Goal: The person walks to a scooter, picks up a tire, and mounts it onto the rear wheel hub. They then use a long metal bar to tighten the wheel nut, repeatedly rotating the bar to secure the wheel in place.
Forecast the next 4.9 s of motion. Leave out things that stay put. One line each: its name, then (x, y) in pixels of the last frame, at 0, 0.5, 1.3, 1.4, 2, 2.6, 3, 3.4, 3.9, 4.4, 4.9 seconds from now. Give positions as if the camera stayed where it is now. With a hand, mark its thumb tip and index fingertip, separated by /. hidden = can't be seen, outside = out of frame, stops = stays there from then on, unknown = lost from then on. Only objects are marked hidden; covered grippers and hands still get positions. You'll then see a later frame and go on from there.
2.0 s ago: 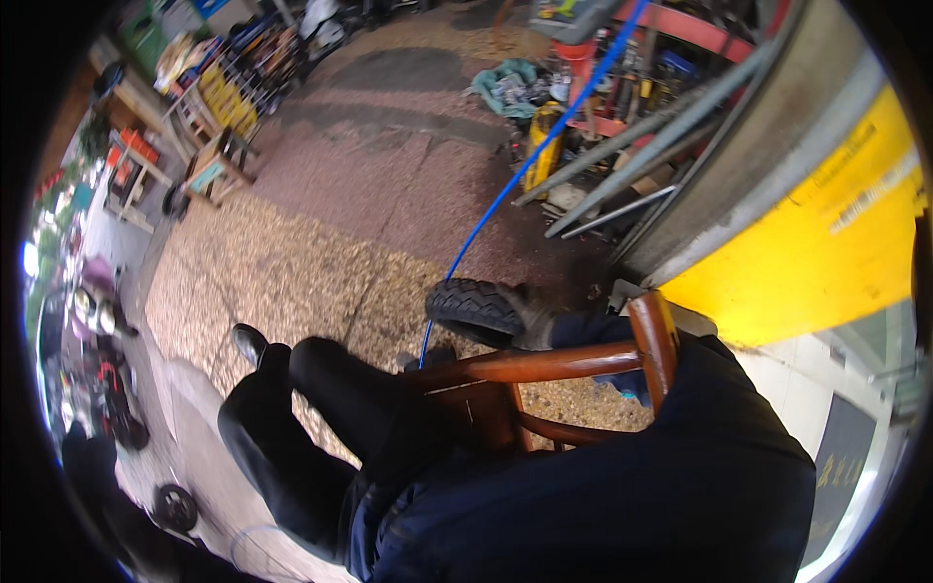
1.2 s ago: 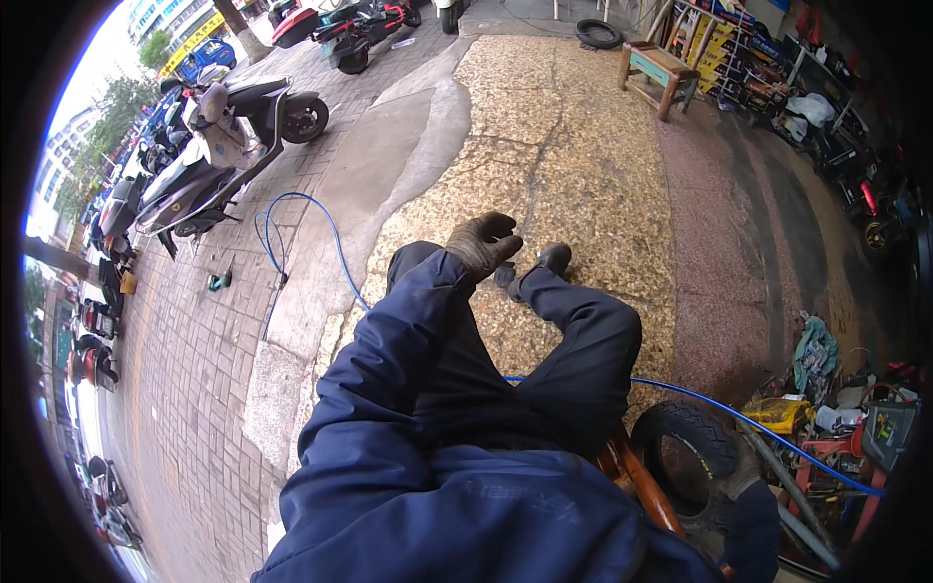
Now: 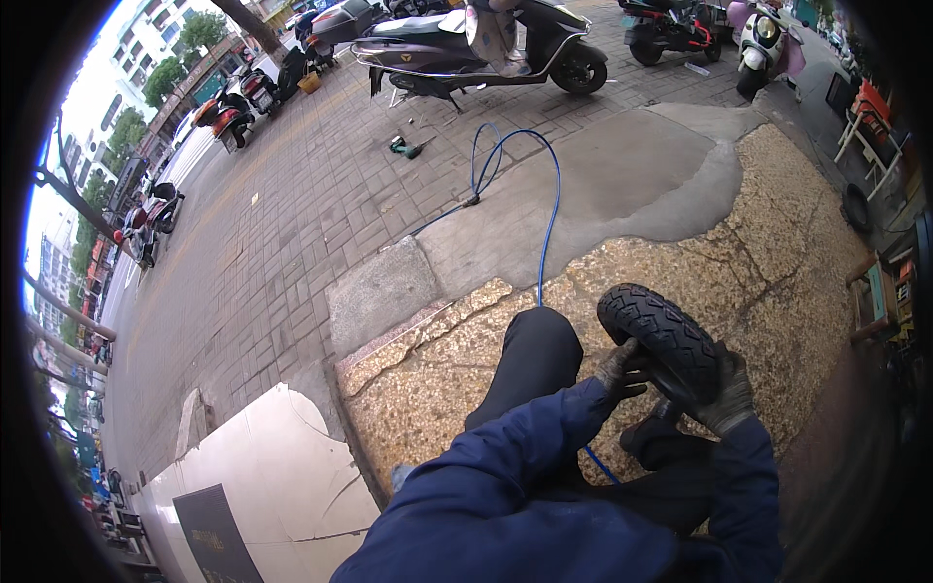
black rubber scooter tire: (659, 344) (569, 355) (571, 323) (569, 312) (599, 223) (513, 158) (451, 128) (418, 132) (369, 133) (349, 118) (313, 103)
left hand: (631, 339)/(643, 349) (564, 364)/(546, 357) (586, 347)/(569, 328) (570, 337)/(553, 320) (382, 277)/(370, 288) (149, 80)/(142, 86) unknown
right hand: (678, 394)/(695, 347) (574, 402)/(595, 349) (571, 362)/(580, 335) (574, 345)/(582, 318) (626, 242)/(629, 222) (527, 163)/(547, 168) (465, 128)/(484, 128) (422, 127)/(439, 126) (367, 128)/(386, 129) (340, 122)/(355, 122) (296, 118)/(307, 119)

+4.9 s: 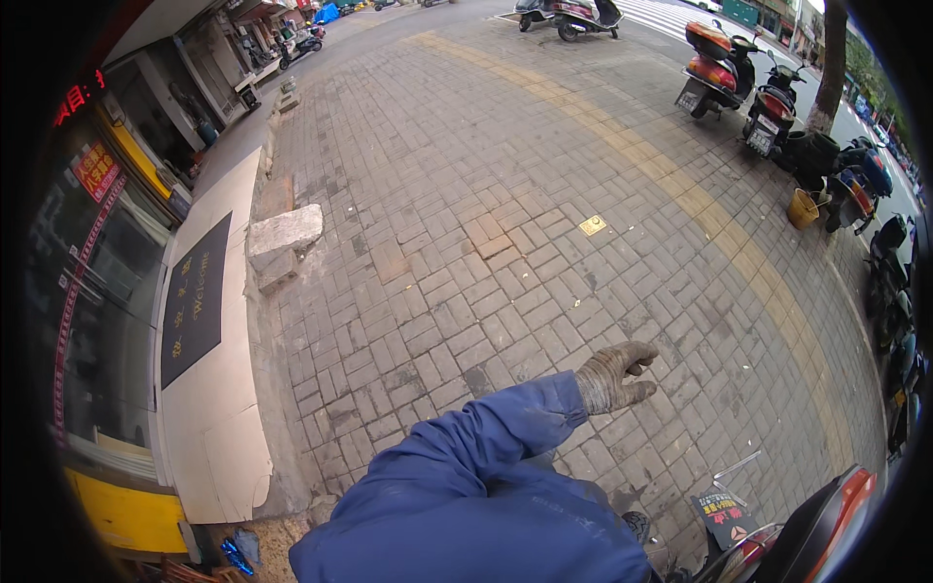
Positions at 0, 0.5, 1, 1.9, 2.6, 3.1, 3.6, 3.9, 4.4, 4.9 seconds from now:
black rubber scooter tire: (636, 526) (691, 454) (761, 416) (773, 435) (813, 427) (813, 469) (828, 496) (833, 499) (827, 506) (818, 522)
left hand: (651, 390)/(653, 352) (649, 296)/(640, 283) (752, 253)/(749, 245) (838, 324)/(839, 325) (872, 397)/(873, 403) (875, 434)/(874, 442) (854, 493)/(845, 508) (850, 494)/(834, 512) (846, 499)/(825, 510) (841, 506)/(820, 520)
right hand: (613, 491)/(627, 485) (680, 478)/(687, 479) (744, 424)/(748, 438) (779, 416)/(760, 438) (821, 409)/(806, 421) (825, 451)/(806, 468) (844, 474)/(825, 492) (848, 477)/(830, 493) (848, 486)/(830, 501) (831, 496)/(822, 476)

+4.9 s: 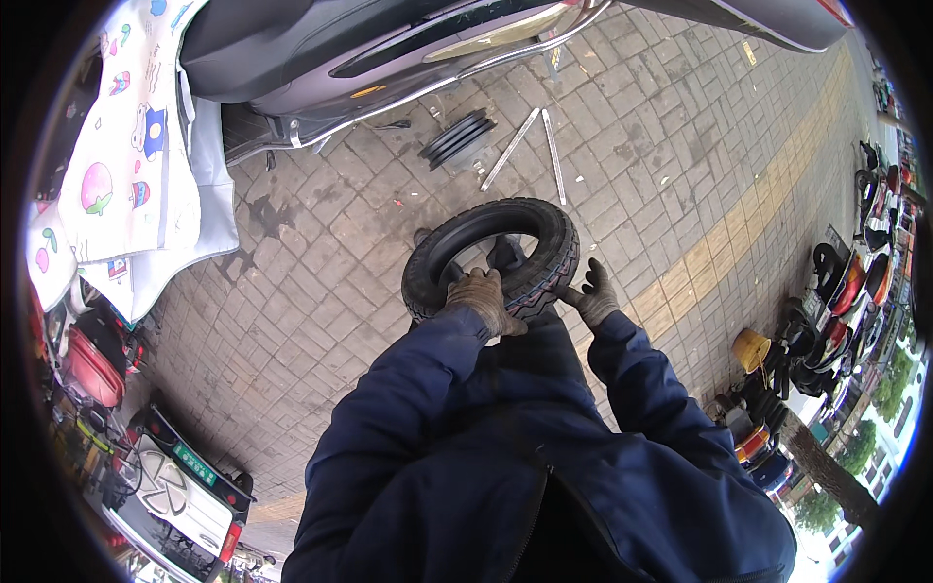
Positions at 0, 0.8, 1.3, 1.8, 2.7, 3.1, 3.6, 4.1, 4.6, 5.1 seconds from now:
black rubber scooter tire: (490, 265) (502, 275) (514, 288) (512, 277) (515, 271) (514, 269) (516, 271) (512, 276) (541, 232) (504, 195)
left hand: (520, 332)/(487, 279) (519, 348)/(496, 299) (402, 269)/(416, 271) (400, 262)/(409, 263) (398, 256)/(406, 255) (400, 256)/(405, 255) (401, 257)/(409, 256) (420, 256)/(414, 268) (438, 196)/(413, 184) (465, 154)/(448, 117)
right hand: (549, 288)/(588, 254) (557, 287)/(567, 273) (608, 317)/(594, 287) (611, 318)/(595, 284) (611, 311)/(597, 278) (614, 307)/(598, 275) (616, 304)/(600, 273) (592, 282)/(590, 271) (551, 245)/(587, 254) (487, 208)/(531, 219)

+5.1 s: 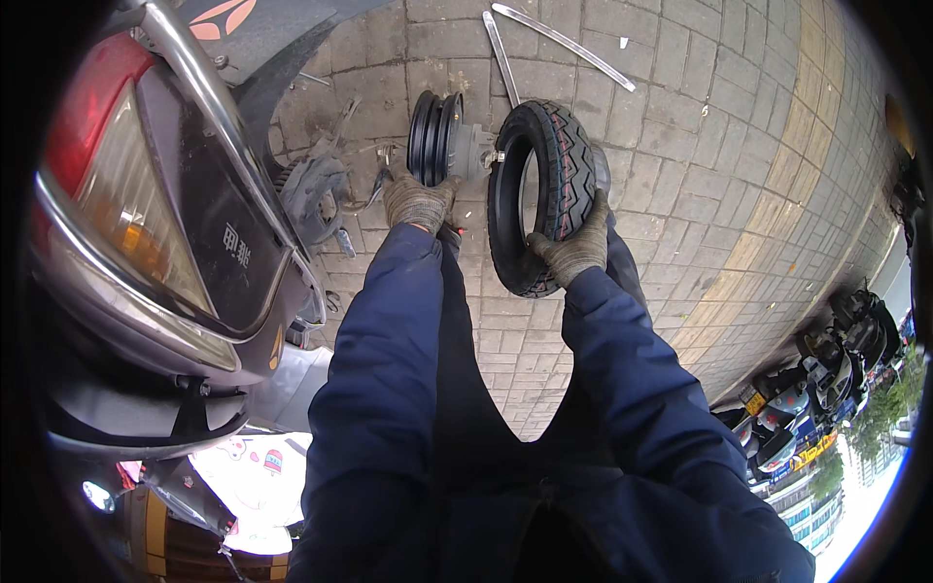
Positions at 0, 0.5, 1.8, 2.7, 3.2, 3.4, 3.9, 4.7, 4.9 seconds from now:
black rubber scooter tire: (542, 198) (531, 189) (517, 156) (518, 157) (515, 159) (515, 158) (508, 154) (506, 146) (504, 148)
black wheel rim with grey hub motor: (440, 143) (444, 146) (450, 154) (444, 160) (451, 154) (453, 152) (450, 161) stops
left hand: (454, 185)/(394, 162) (460, 145)/(404, 110) (466, 198)/(400, 180) (456, 165)/(394, 155) (466, 193)/(398, 170) (477, 190)/(399, 164) (451, 159)/(410, 154) (451, 157)/(422, 145) (449, 160)/(420, 147)
right hand: (534, 242)/(604, 194) (513, 230)/(575, 193) (505, 211)/(555, 175) (501, 215)/(547, 181) (505, 213)/(538, 186) (513, 197)/(538, 183) (508, 196)/(535, 176) (495, 186)/(530, 172) (490, 188)/(528, 175)

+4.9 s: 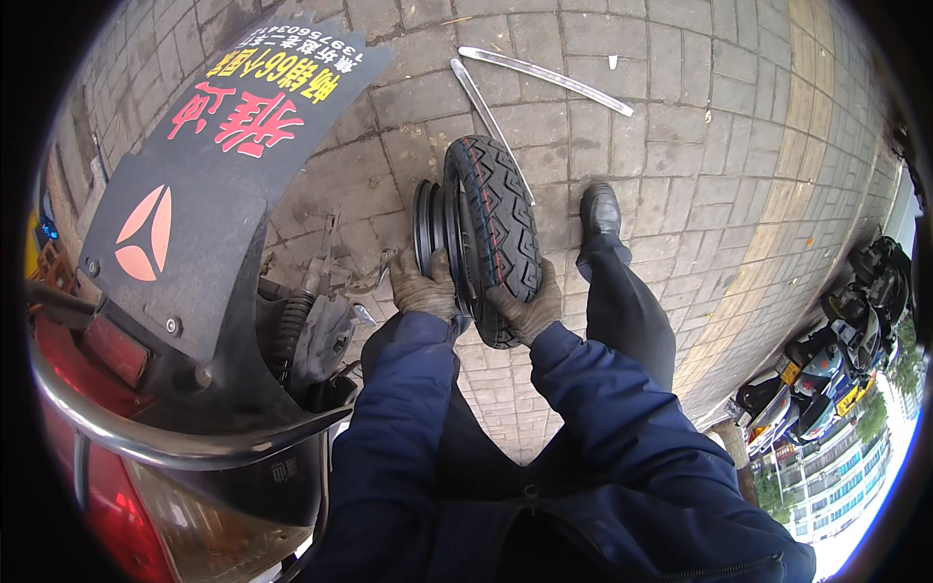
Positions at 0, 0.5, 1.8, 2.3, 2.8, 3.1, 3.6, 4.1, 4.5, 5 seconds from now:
black rubber scooter tire: (494, 238) (478, 237) (407, 230) (405, 202) (413, 222) (415, 232) (416, 240) (426, 242) (430, 236) (430, 233)
black wheel rim with grey hub motor: (443, 242) (429, 243) (367, 216) (394, 209) (423, 219) (426, 226) (426, 237) (433, 238) stops
long flat metal tire lever: (491, 125) (491, 125) (491, 125) (491, 125) (491, 125) (487, 150) (484, 134) (514, 148) (570, 196) (434, 221)
left hand: (441, 254)/(408, 244) (427, 254)/(396, 247) (312, 226)/(310, 218) (426, 269)/(352, 252) (415, 268)/(346, 254) (413, 266)/(343, 255) (416, 264)/(346, 248) (420, 257)/(334, 239) (422, 256)/(331, 238) (417, 243)/(328, 231)
right hand: (486, 293)/(525, 256) (459, 304)/(498, 259) (360, 211)/(426, 183) (372, 184)/(409, 163) (523, 202)/(540, 185) (516, 193)/(531, 168) (513, 166)/(520, 153) (511, 166)/(516, 154) (541, 164)/(524, 177) (435, 219)/(419, 194)

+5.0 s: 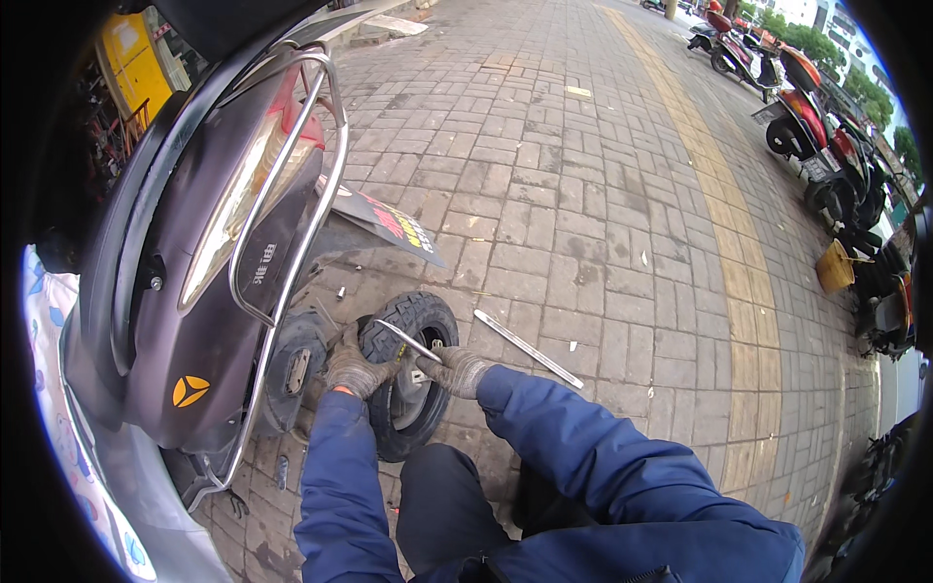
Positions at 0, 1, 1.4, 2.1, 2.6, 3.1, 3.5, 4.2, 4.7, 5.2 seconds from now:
black rubber scooter tire: (407, 375) (407, 373) (405, 376) (400, 378) (397, 375) (401, 374) (404, 372) (396, 376) (393, 377) (382, 372)
black wheel rim with grey hub motor: (408, 383) (401, 377) (402, 380) (404, 384) (405, 379) (409, 377) (414, 367) (393, 383) (390, 387) (380, 388)
long flat metal tire lever: (420, 347) (405, 382) (453, 369) (455, 369) (438, 413) (411, 421) (420, 419) (443, 403) (439, 412) (446, 423)
left hand: (397, 368)/(350, 326) (323, 326)/(333, 330) (315, 324)/(322, 325) (383, 407)/(332, 364) (373, 412)/(334, 374) (377, 410)/(335, 371) (396, 397)/(350, 361) (391, 409)/(348, 367) (389, 404)/(351, 366) (386, 406)/(350, 374)
right hand: (415, 367)/(413, 354) (422, 399)/(420, 391) (491, 383)/(501, 379) (497, 383)/(510, 385) (473, 416)/(481, 416) (439, 426)/(444, 429) (444, 428)/(442, 430) (449, 419)/(455, 414) (445, 430)/(460, 436) (457, 441)/(472, 441)

